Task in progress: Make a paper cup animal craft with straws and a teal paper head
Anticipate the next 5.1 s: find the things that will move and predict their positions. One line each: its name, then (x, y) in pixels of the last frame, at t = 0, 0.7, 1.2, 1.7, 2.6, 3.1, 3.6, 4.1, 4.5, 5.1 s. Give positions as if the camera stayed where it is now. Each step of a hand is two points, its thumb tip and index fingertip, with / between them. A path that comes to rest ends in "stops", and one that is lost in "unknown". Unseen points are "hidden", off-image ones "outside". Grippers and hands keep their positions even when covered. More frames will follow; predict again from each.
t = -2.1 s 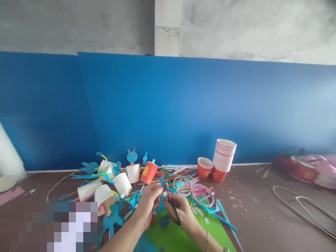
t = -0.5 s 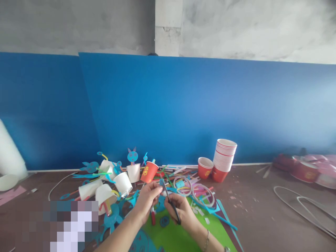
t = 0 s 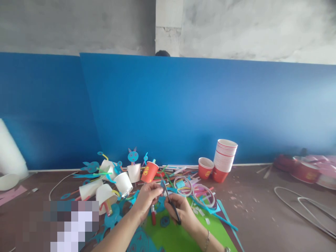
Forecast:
small teal paper cutout: (162, 184) (161, 185) (154, 182) (155, 178) (159, 181) stops
left hand: (166, 188)/(160, 193) (164, 188)/(160, 192) (161, 184)/(156, 188) (160, 180)/(159, 186) (164, 185)/(163, 190) (164, 185)/(162, 191) stops

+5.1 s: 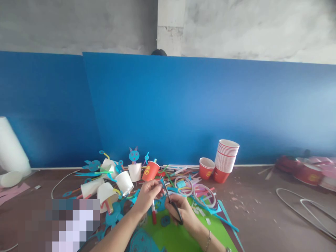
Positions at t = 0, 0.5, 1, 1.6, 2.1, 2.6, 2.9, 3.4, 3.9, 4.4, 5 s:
black-handled scissors: (170, 201) (170, 201) (170, 201) (170, 201) (170, 201) (170, 201) (170, 201) (170, 202) (170, 203) (176, 197) (177, 194)
small teal paper cutout: (161, 181) (161, 181) (161, 183) (161, 183) (162, 184) (163, 184) (162, 185) (161, 186) (160, 188) (165, 220) (165, 221)
teal paper with drawn animal face: (143, 242) (143, 242) (143, 242) (143, 242) (143, 242) (143, 242) (143, 242) (143, 242) (143, 242) (143, 242) (158, 245)
right hand: (161, 206)/(167, 209) (161, 206)/(167, 209) (161, 207)/(167, 210) (161, 206)/(166, 210) (161, 208)/(166, 209) (161, 207)/(167, 209) (161, 206)/(167, 210) (160, 208)/(167, 211) (161, 209)/(167, 213) (166, 199)/(170, 204) (168, 196)/(172, 199)

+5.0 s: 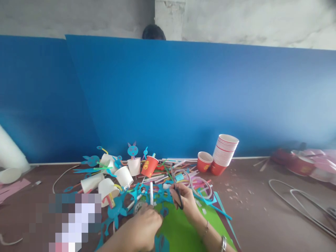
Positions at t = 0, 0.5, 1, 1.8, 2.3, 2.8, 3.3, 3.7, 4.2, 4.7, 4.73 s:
black-handled scissors: (176, 188) (174, 189) (186, 181) (171, 185) (161, 195) stops
teal paper with drawn animal face: (158, 241) (152, 208) (163, 184) (158, 167) (155, 161) (156, 164) (156, 163) (157, 164) (158, 165) (160, 167) (160, 167)
left hand: (149, 246)/(159, 233) (158, 199)/(158, 196) (150, 179)/(160, 179) (160, 180)/(161, 178) (153, 174)/(152, 180) (154, 176)/(151, 184) (154, 175)/(151, 183) (154, 175)/(151, 182) (154, 175)/(152, 181) (155, 177)/(156, 181) (155, 177)/(156, 181)
right hand: (167, 190)/(171, 192) (166, 191)/(167, 189) (175, 181)/(178, 177) (162, 186)/(164, 184) (152, 197)/(155, 198) (153, 196)/(155, 197) (155, 195)/(157, 199) stops

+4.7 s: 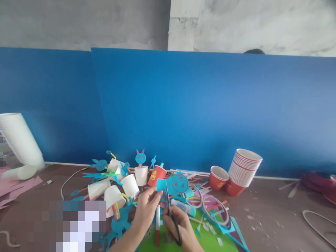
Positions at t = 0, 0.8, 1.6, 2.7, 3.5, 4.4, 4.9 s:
teal paper with drawn animal face: (173, 185) (174, 185) (174, 188) (175, 192) (159, 196) (160, 211) (162, 203)
left hand: (164, 191)/(163, 195) (164, 190)/(164, 192) (164, 189)/(166, 189) (162, 188)/(160, 183) (154, 182)/(151, 189) (159, 192)/(154, 198) (164, 191)/(160, 198)
right hand: (163, 215)/(163, 218) (161, 214)/(164, 220) (160, 214)/(164, 221) (160, 214)/(165, 221) (166, 215)/(160, 224) (170, 214)/(164, 225) (170, 212)/(164, 219)

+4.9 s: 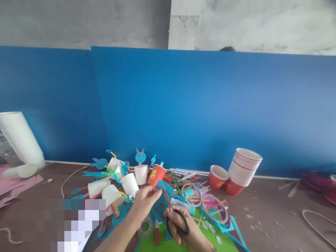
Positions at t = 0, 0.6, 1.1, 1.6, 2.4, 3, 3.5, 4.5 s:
left hand: (164, 190)/(160, 197) (164, 193)/(160, 199) (162, 191)/(161, 198) (161, 191)/(159, 200) (162, 195)/(160, 204) (162, 190)/(161, 203) (162, 192)/(161, 205) (163, 192)/(163, 205)
right hand: (169, 211)/(163, 218) (168, 211)/(165, 219) (168, 213)/(165, 220) (165, 214)/(168, 224) (162, 218)/(163, 225) (161, 217)/(165, 224) (161, 217)/(163, 207) (162, 215)/(161, 203)

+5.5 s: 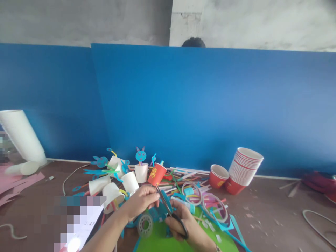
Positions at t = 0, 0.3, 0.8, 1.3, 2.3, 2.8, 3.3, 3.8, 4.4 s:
black-handled scissors: (170, 213) (171, 214) (173, 213) (192, 192) (193, 191) (191, 189) (172, 207) stops
teal paper with drawn animal face: (163, 206) (163, 207) (164, 208) (175, 196) (179, 199) (171, 189) (156, 181) (156, 183) (156, 186)
small teal paper cutout: hidden hidden (157, 198) (167, 213) (162, 217) hidden hidden hidden hidden
white marker with red cap: hidden hidden hidden (171, 222) (156, 232) stops
left hand: (161, 194)/(158, 207) (160, 197)/(157, 210) (160, 197)/(156, 208) (170, 211)/(166, 224) (168, 220)/(169, 221) (167, 195)/(163, 198) (165, 191)/(163, 192) (166, 195)/(164, 196) (167, 196)/(166, 197)
right hand: (164, 219)/(164, 211) (164, 222)/(165, 210) (165, 220)/(166, 217) (186, 196)/(187, 195) (187, 193)/(191, 198) (184, 189)/(182, 186) (164, 208)/(165, 212) (166, 206)/(166, 208) (167, 205)/(167, 211)

